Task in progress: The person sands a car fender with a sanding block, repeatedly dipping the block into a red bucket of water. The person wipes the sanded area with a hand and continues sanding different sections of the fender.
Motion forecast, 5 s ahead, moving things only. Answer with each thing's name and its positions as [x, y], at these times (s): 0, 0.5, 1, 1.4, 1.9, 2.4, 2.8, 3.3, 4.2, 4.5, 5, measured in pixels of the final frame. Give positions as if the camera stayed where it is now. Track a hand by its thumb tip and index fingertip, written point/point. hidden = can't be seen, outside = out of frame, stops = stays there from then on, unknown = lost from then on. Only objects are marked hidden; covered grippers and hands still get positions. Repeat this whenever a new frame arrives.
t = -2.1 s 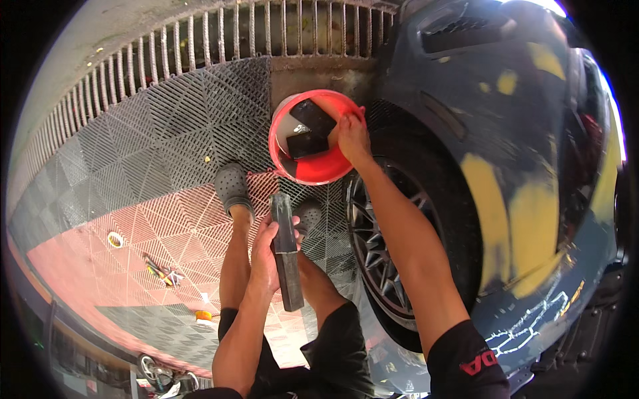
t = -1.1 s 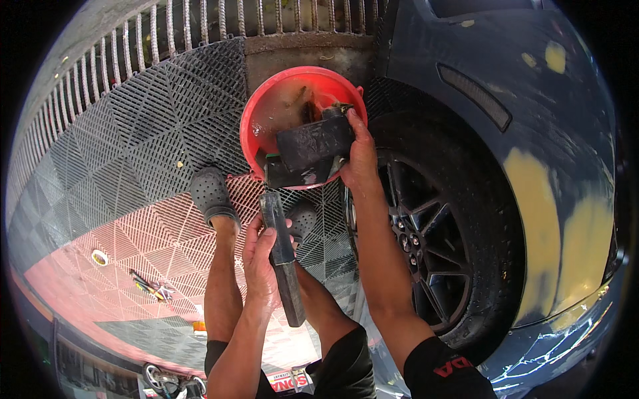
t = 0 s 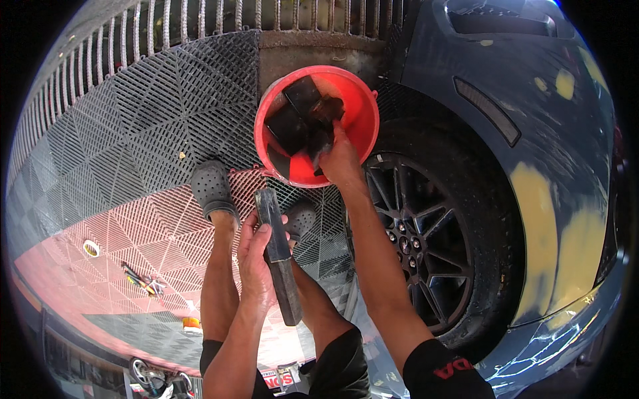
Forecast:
bunch of dark sandpaper pieces: [306, 120] [304, 134] [294, 136] [313, 131] [308, 130] [309, 114] [306, 115] [298, 142] [311, 137] [309, 129] [324, 125]
right hand: [319, 157]/[336, 125] [317, 144]/[315, 131] [304, 120]/[309, 120] [356, 107]/[330, 133] [324, 160]/[335, 142] [298, 123]/[307, 117] [326, 119]/[326, 101] [301, 114]/[303, 114] [323, 125]/[335, 109] [300, 93]/[313, 83] [333, 113]/[344, 103]

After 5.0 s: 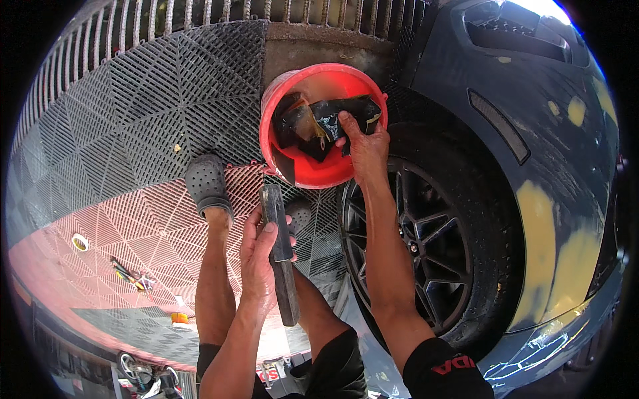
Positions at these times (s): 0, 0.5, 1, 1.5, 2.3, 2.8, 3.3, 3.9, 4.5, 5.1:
bunch of dark sandpaper pieces: [329, 124] [326, 127] [304, 124] [304, 141] [326, 128] [323, 124] [317, 127] [316, 124] [310, 131] [300, 145]
right hand: [340, 113]/[351, 103] [338, 122]/[340, 115] [307, 116]/[311, 98] [295, 107]/[301, 102] [356, 100]/[352, 92] [369, 113]/[361, 94] [346, 119]/[347, 108] [335, 125]/[347, 114] [301, 89]/[303, 84] [280, 122]/[273, 124]

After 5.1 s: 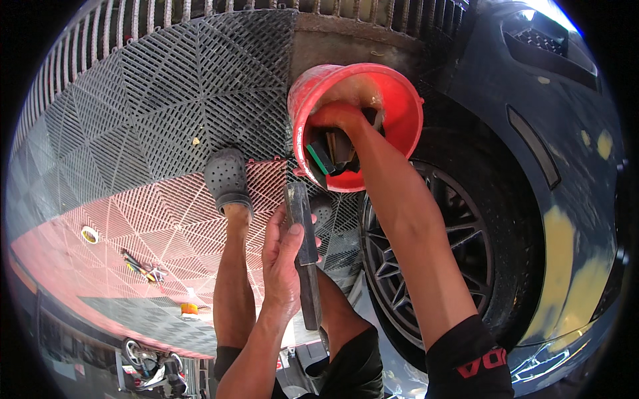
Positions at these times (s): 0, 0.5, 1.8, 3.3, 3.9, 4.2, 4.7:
long dark sanding block: [305, 256] [312, 258] [398, 207] [516, 381] [554, 354] [567, 344] [549, 360]
bunch of dark sandpaper pieces: [334, 145] [370, 137] stops
black sandpaper sheet: hidden [352, 90] [429, 156] [551, 359] [595, 327] hidden [590, 329]
left hand: [294, 224]/[291, 202] [305, 226]/[300, 204] [412, 205]/[394, 153] [525, 375]/[544, 363] [578, 340]/[595, 324] unknown
right hand: [312, 117]/[304, 118] [349, 92]/[350, 81] [421, 164]/[408, 145] unknown

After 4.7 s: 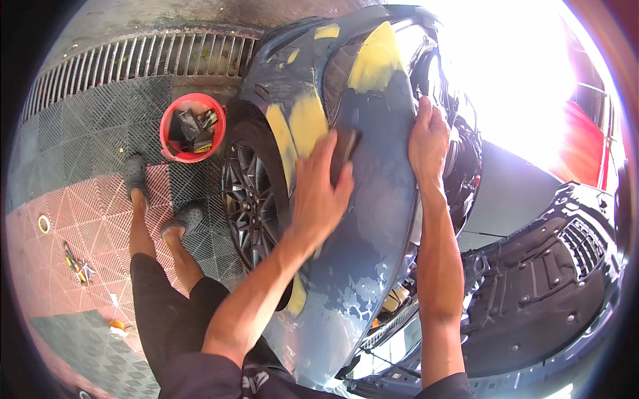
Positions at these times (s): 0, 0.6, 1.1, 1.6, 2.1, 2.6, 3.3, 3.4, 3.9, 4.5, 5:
long dark sanding block: [329, 190] [340, 139] [333, 195] [342, 140] [331, 196] [339, 151] [331, 182] [334, 169] [322, 238] [335, 202] [333, 220]
black sandpaper sheet: [352, 140] [362, 85] [355, 143] [362, 85] [355, 146] [361, 97] [353, 129] [354, 113] [346, 194] [349, 144] [352, 168]
left hand: [348, 168]/[331, 133] [361, 114]/[341, 82] [352, 172]/[333, 137] [360, 117]/[338, 84] [351, 167]/[331, 129] [360, 120]/[339, 86] [351, 154]/[333, 118] [351, 138]/[333, 103] [342, 212]/[325, 177] [350, 169]/[325, 138] [349, 193]/[328, 157]

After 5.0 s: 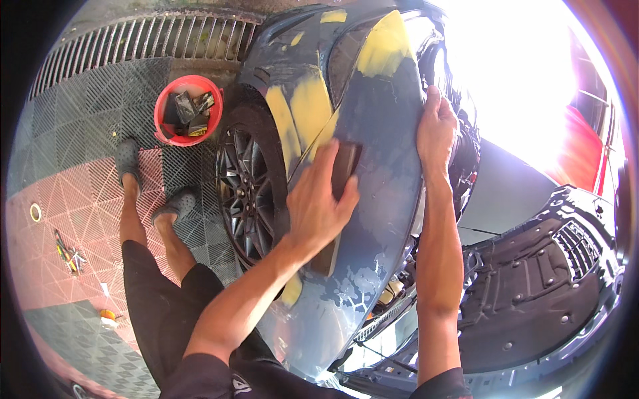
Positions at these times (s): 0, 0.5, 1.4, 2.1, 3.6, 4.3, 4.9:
long dark sanding block: [334, 206] [345, 160] [350, 143] [345, 153] [340, 151] [342, 160] [340, 177]
black sandpaper sheet: [356, 154] [365, 98] [371, 83] [365, 93] [363, 90] [364, 97] [362, 118]
left hand: [352, 179]/[332, 141] [362, 121]/[339, 83] [371, 104]/[348, 69] [365, 114]/[343, 78] [358, 125]/[339, 87] [363, 124]/[341, 92] [360, 137]/[341, 98]

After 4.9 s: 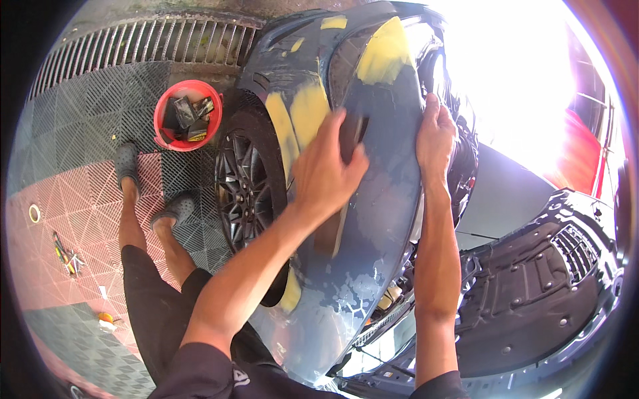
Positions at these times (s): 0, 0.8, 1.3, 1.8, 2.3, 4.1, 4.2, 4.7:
long dark sanding block: [339, 185] [350, 140] [328, 224] [341, 191] [345, 176] [344, 161] [341, 170] [326, 228]
black sandpaper sheet: [361, 126] [370, 81] [349, 172] [357, 129] [363, 112] [363, 97] [363, 107] [347, 177]
left hand: [359, 145]/[340, 106] [370, 107]/[346, 71] [351, 183]/[328, 147] [357, 152]/[334, 116] [362, 140]/[339, 104] [360, 144]/[340, 109] [359, 145]/[339, 109] [346, 190]/[327, 154]

